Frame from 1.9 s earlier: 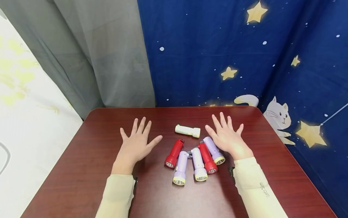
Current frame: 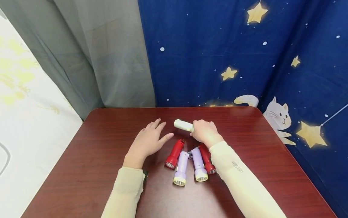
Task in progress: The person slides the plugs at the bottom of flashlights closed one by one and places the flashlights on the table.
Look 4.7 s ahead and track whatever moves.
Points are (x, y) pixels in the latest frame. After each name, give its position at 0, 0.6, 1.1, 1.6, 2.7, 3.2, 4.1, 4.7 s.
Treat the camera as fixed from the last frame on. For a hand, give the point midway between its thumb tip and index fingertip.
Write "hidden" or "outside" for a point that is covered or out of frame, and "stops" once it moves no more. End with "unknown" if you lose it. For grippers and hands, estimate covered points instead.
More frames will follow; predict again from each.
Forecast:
pale green flashlight: (186, 126) (186, 122) (179, 128) (179, 127) (182, 134) (180, 132) (182, 137) (182, 139)
left hand: (165, 130) (170, 123) (176, 123) (179, 127) (178, 135) (177, 134) (178, 139) (179, 139)
right hand: (190, 133) (186, 131) (179, 137) (186, 123) (180, 128) (178, 128) (178, 136) (177, 137)

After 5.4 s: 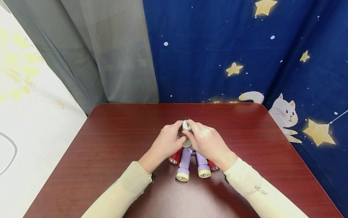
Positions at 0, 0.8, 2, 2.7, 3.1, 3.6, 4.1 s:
pale green flashlight: (186, 132) (186, 130) (184, 127) (170, 127) (138, 104) (127, 107) (125, 108)
left hand: (184, 131) (183, 132) (184, 128) (170, 119) (136, 98) (120, 100) (119, 100)
right hand: (182, 128) (184, 134) (183, 130) (185, 133) (185, 145) (188, 150) (192, 151)

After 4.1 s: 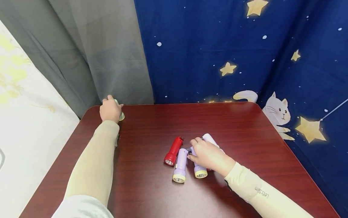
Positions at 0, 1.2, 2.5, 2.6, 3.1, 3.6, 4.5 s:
purple flashlight with yellow rim: (198, 163) (198, 164) (184, 158) (181, 158) (173, 138) (179, 134) (179, 138)
left hand: (113, 102) (115, 96) (182, 152) (180, 153) (172, 136) (177, 132) (179, 137)
right hand: (187, 151) (190, 154) (178, 149) (175, 152) (179, 136) (178, 128) (178, 132)

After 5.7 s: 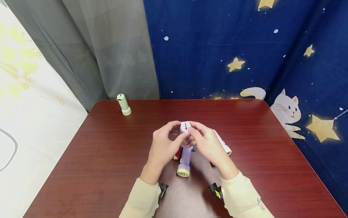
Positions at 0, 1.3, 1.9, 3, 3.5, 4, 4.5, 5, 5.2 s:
purple flashlight with yellow rim: (185, 131) (185, 136) (158, 112) (148, 108) (148, 107) stops
purple flashlight with yellow rim: (221, 142) (221, 142) hidden (220, 143) (220, 143) (223, 137) (212, 134) (197, 138) (193, 136)
left hand: (182, 130) (185, 132) (153, 103) (144, 97) (154, 95) (176, 114) (191, 132) (191, 138) (189, 136)
right hand: (184, 127) (183, 132) (206, 139) (210, 134) (211, 134) (214, 126) (205, 122) (192, 133) (192, 135)

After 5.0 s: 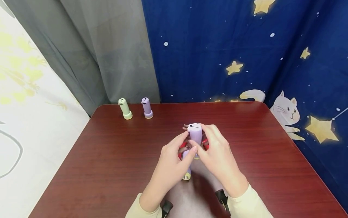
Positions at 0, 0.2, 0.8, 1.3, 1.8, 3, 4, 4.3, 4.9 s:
purple flashlight with yellow rim: (195, 139) (191, 137) (188, 144) (190, 150) (189, 152) (189, 151) stops
left hand: (190, 140) (189, 137) (187, 142) (191, 147) stops
right hand: (191, 134) (191, 137) (190, 140) (193, 142) (191, 144) (190, 145) stops

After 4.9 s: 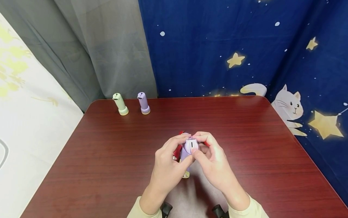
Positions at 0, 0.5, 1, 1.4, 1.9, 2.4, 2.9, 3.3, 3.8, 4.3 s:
purple flashlight with yellow rim: (188, 150) (189, 149) (185, 156) (188, 152) (191, 150) (192, 156) (188, 147) (172, 125) (172, 114) (171, 106)
left hand: (190, 146) (190, 145) (183, 140) (188, 146) (190, 144) (192, 148) (186, 140) (170, 119) (170, 105) (170, 97)
right hand: (189, 147) (189, 145) (185, 146) (186, 146) (188, 146) (191, 147) (193, 143) (206, 137) (202, 139) (203, 141)

